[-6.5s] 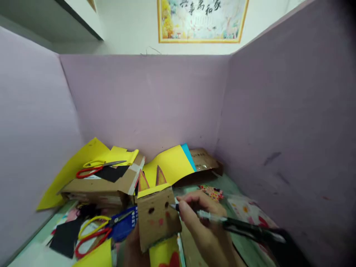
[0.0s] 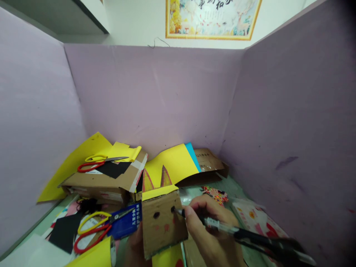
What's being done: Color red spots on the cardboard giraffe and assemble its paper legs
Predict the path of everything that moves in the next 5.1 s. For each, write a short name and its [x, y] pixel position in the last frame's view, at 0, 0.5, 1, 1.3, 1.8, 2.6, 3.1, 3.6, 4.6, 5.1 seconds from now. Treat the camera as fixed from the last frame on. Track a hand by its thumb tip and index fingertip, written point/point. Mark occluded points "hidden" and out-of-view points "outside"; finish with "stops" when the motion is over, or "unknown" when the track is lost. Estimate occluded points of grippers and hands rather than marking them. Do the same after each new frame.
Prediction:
cardboard and yellow paper giraffe: [164, 230] [164, 230] [165, 229] [170, 234] [171, 240] [171, 240] [164, 224] [158, 216] [174, 187] [179, 204]
black pen: [239, 234] [240, 235] [257, 235] [320, 264] outside outside [229, 250] [217, 263] [227, 224] [251, 207]
right hand: [188, 204]/[187, 220] [186, 206]/[186, 221] [216, 194]/[209, 190] [248, 187]/[230, 180] [230, 194]/[214, 180] [238, 192]/[225, 181] [180, 233]/[198, 187] [168, 255]/[195, 191] [180, 215]/[205, 171] [218, 234]/[207, 170]

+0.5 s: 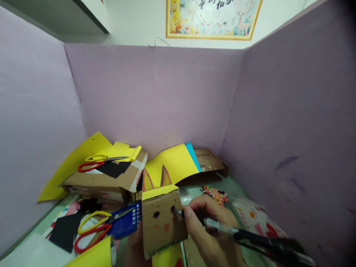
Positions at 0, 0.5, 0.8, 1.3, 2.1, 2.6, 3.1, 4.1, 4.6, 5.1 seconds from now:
cardboard and yellow paper giraffe: [164, 229] [165, 229] [170, 234] [171, 240] [171, 240] [164, 224] [158, 217] [175, 187] [179, 204] [168, 219]
black pen: [239, 234] [256, 234] [319, 264] outside outside [229, 249] [217, 263] [227, 223] [251, 207] [234, 193]
right hand: [186, 206]/[186, 221] [216, 194]/[209, 190] [248, 187]/[230, 180] [230, 193]/[214, 179] [237, 192]/[225, 180] [180, 233]/[198, 187] [168, 254]/[195, 190] [180, 214]/[205, 171] [218, 234]/[207, 170] [222, 206]/[200, 172]

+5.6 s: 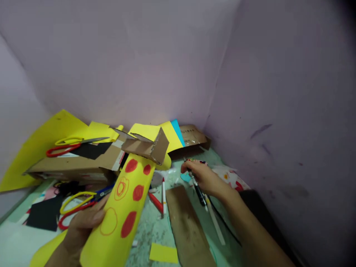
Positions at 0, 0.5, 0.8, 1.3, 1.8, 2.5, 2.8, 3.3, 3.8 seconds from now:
cardboard and yellow paper giraffe: [131, 189] [128, 191] [129, 190] [133, 194] [125, 186] [117, 178] [111, 187] [108, 204] [108, 204]
black pen: [198, 190] [192, 207] stops
white marker with red tip: [164, 196] [164, 196] [163, 203] [211, 176] [169, 188] [158, 188] [162, 190] [155, 192] [154, 195]
left hand: [107, 216]/[119, 195] [109, 210]/[114, 195] [108, 210]/[117, 195] [114, 210]/[137, 203] unknown
right hand: [190, 177]/[182, 172] [185, 189]/[178, 187] [159, 196]/[161, 194] [185, 174]/[188, 179] [167, 189]/[166, 195] [160, 191]/[158, 192] [165, 192]/[167, 192] [156, 195]/[157, 188] [157, 196]/[148, 194]

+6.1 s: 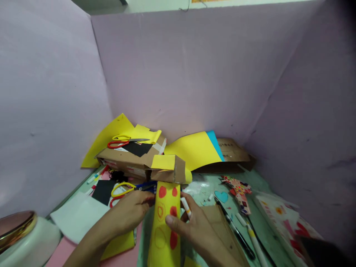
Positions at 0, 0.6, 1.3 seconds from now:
cardboard and yellow paper giraffe: [167, 204] [203, 193] [187, 194]
white marker with red tip: [186, 208] [230, 197] [296, 201]
left hand: [150, 209]/[165, 212] [179, 209]/[192, 200] [172, 210]/[199, 223]
right hand: [165, 218]/[170, 194] [206, 190]/[205, 180] [317, 179]/[250, 188]

